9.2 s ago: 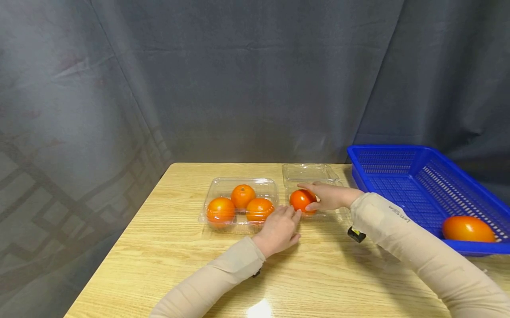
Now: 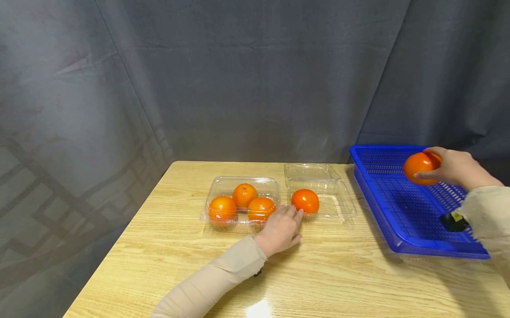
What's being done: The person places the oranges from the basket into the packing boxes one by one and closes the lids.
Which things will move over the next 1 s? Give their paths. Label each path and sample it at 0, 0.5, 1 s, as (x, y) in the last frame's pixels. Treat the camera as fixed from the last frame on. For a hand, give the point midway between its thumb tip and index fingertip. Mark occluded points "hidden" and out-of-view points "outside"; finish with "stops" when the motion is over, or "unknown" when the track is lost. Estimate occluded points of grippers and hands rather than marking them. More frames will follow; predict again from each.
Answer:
large orange fruit: (424, 169) (415, 165) (408, 163)
right hand: (430, 166) (420, 161) (412, 160)

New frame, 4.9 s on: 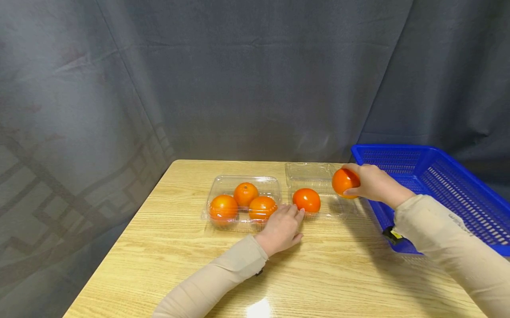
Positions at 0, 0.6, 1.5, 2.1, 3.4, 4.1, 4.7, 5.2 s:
large orange fruit: hidden (339, 189) (335, 195) (333, 198) stops

